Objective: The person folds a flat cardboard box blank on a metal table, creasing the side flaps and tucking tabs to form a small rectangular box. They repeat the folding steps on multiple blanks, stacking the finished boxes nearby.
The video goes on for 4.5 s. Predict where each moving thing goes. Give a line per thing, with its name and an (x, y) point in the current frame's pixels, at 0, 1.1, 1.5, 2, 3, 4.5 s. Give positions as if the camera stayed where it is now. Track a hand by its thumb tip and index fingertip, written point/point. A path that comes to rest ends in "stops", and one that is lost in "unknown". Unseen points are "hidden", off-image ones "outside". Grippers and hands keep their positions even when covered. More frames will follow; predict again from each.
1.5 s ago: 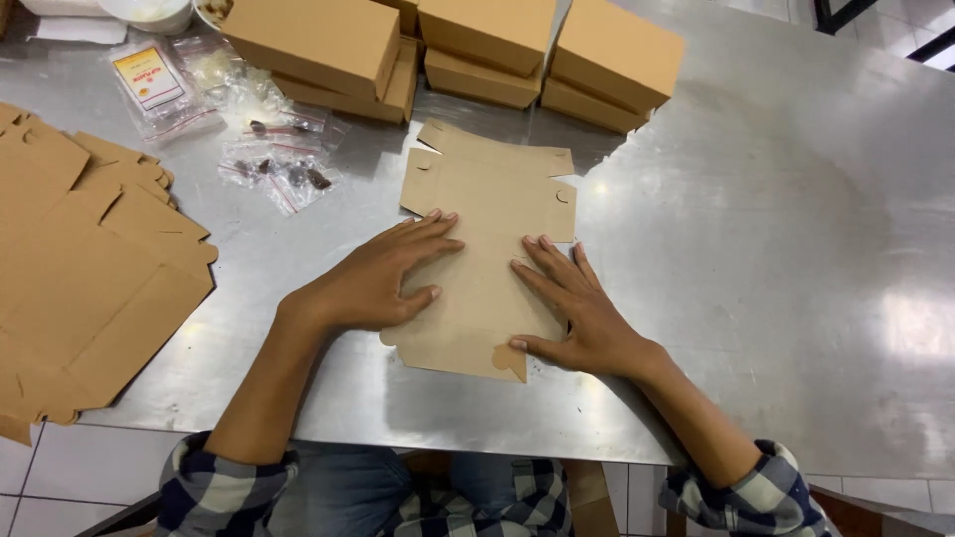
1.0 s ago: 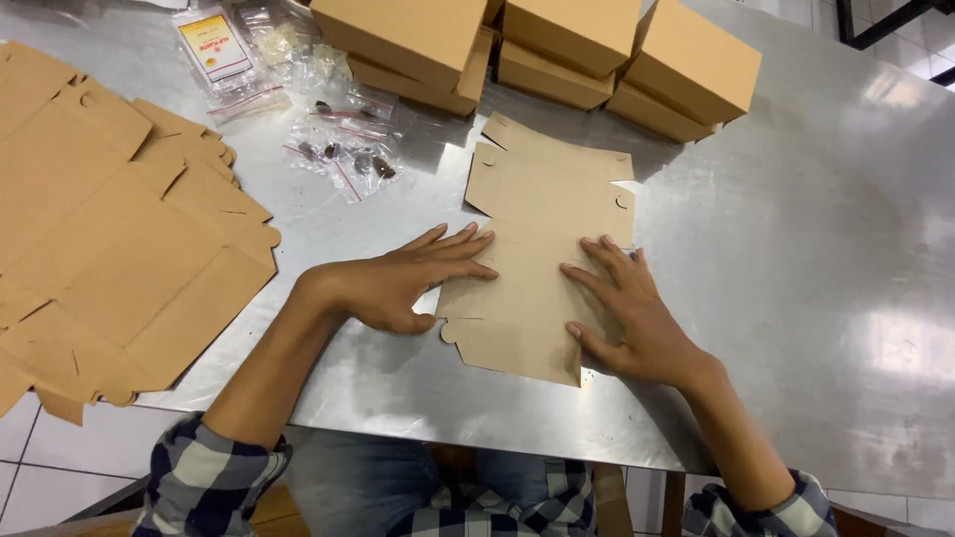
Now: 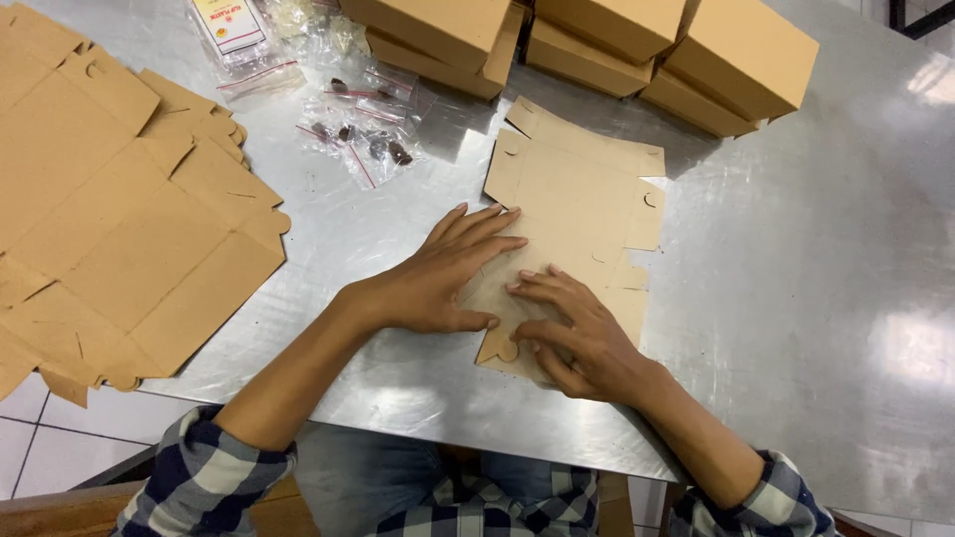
left hand: (492, 330)/(525, 248) (482, 363)/(531, 258) (484, 346)/(529, 256) (494, 330)/(530, 255) (484, 366)/(533, 254) (488, 330)/(531, 254)

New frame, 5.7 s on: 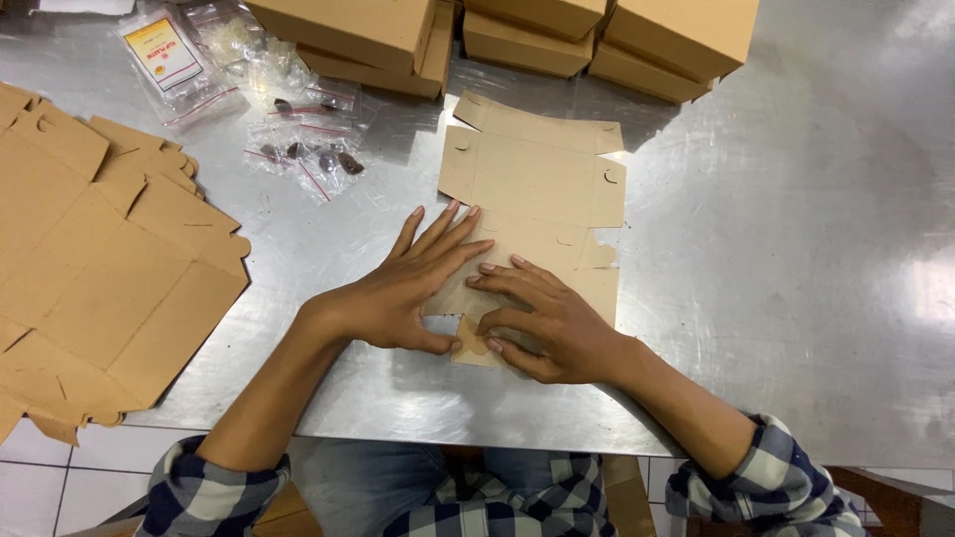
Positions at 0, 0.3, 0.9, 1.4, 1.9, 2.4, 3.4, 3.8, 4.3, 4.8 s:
flat brown cardboard box blank: (530, 234) (530, 234) (530, 235) (529, 240) (538, 234) (541, 226) (534, 216) stops
left hand: (455, 353)/(491, 248) (456, 342)/(491, 249) (458, 333)/(492, 252) (455, 364)/(488, 303) (466, 362)/(465, 326) (482, 308)/(458, 299) (533, 323)/(516, 278) (551, 343)/(560, 283) (553, 321)/(558, 287) (550, 314)/(562, 292)
right hand: (494, 345)/(480, 333) (493, 345)/(480, 334) (493, 344)/(482, 333) (587, 328)/(545, 319) (617, 342)/(602, 331) (593, 324)/(617, 322) (570, 315)/(580, 301) (582, 292)/(598, 275) (585, 285)/(602, 266) (572, 318)/(591, 272)

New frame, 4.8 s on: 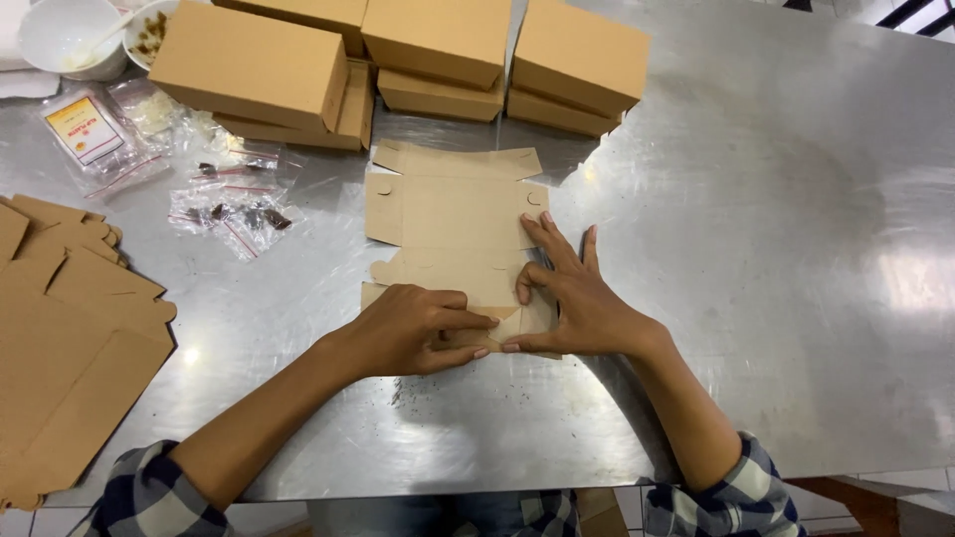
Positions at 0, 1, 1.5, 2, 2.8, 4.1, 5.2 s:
right hand: (506, 353)/(522, 306) (519, 316)/(524, 300) (518, 328)/(523, 301) (514, 346)/(521, 300) (522, 319)/(523, 301) stops

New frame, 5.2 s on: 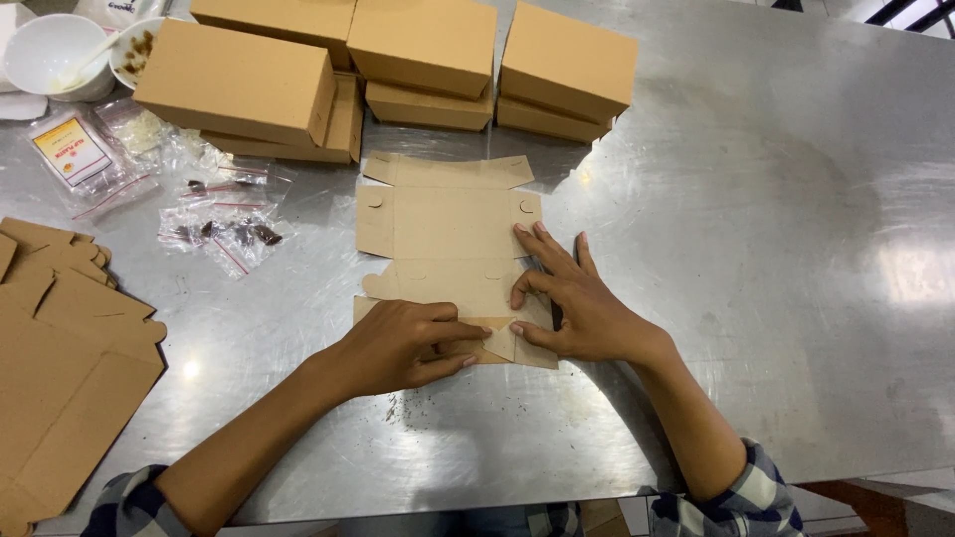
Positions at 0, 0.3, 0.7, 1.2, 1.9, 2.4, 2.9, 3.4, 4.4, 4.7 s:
left hand: (469, 358)/(485, 337) (469, 359)/(484, 337) (466, 357)/(483, 328) (370, 320)/(390, 297) (376, 352)/(386, 301) (390, 329)/(389, 295) (395, 354)/(393, 296) (395, 347)/(394, 295) (394, 345)/(394, 294) (396, 353)/(396, 293)
right hand: (517, 335)/(516, 311) (512, 347)/(518, 311) (508, 354)/(515, 312) (506, 322)/(488, 318) (454, 351)/(406, 344) (450, 358)/(419, 364) stops

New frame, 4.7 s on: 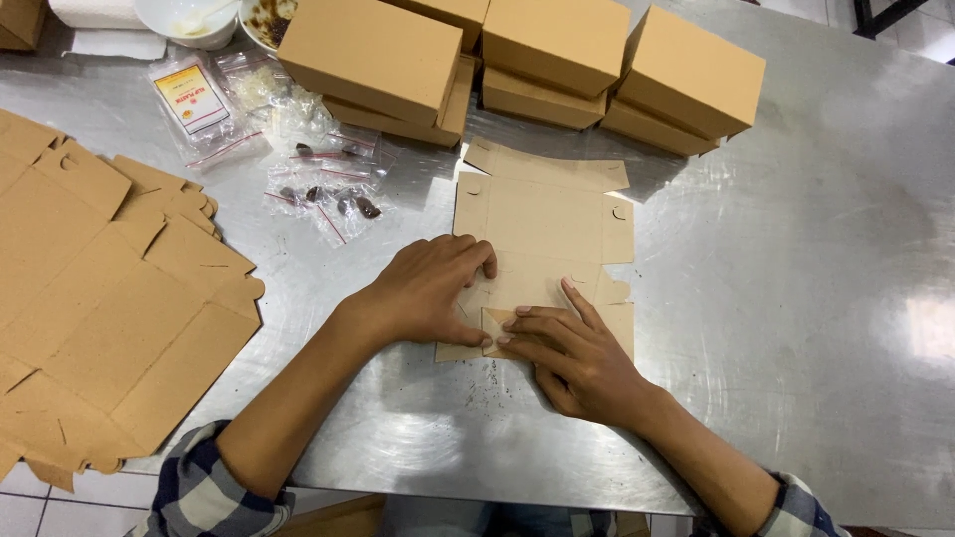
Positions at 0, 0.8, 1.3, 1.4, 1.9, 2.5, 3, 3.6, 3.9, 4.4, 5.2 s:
left hand: (481, 342)/(485, 282) (481, 348)/(486, 282) (479, 329)/(485, 282) (479, 323)/(485, 281) (478, 316)/(484, 279) (481, 337)/(487, 280) (484, 351)/(488, 279) (479, 320)/(485, 279) (478, 312)/(485, 277) (481, 330)/(486, 278) (482, 342)/(489, 277)

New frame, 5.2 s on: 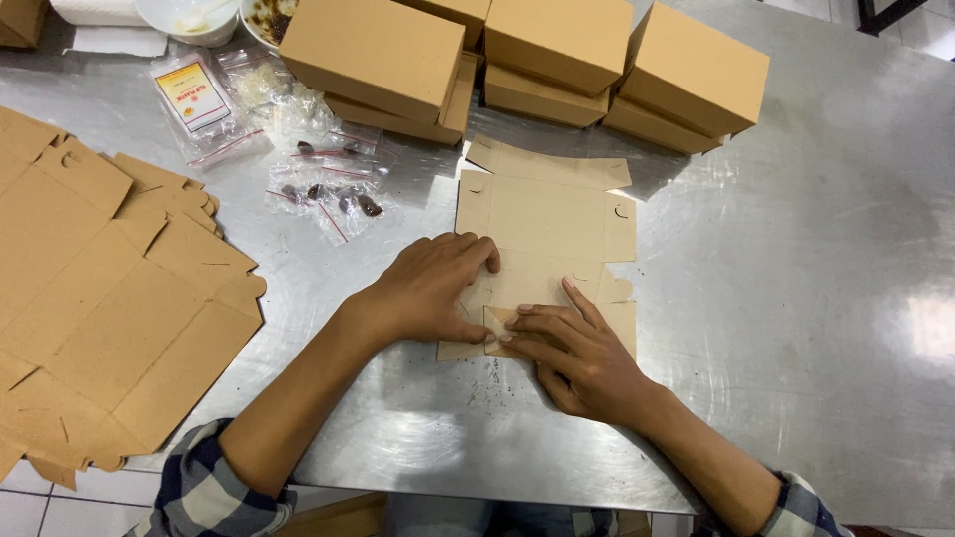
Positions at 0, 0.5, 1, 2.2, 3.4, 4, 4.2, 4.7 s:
flat brown cardboard box blank: (545, 258) (544, 258) (545, 272) (568, 293) (557, 304) (547, 289) (563, 266) (583, 239)
left hand: (484, 341)/(490, 276) (480, 314)/(486, 277) (485, 346)/(487, 282) (479, 372)/(511, 348) (523, 393)/(512, 333) (560, 397)/(544, 331) (568, 427)/(586, 317) (606, 392)/(619, 290)
right hand: (539, 353)/(507, 349) (540, 354)/(508, 348) (545, 360)/(509, 354) (629, 382)/(622, 363) (592, 384)/(586, 343) (611, 311)/(591, 286) (621, 274)/(601, 257) (667, 295)/(648, 284)

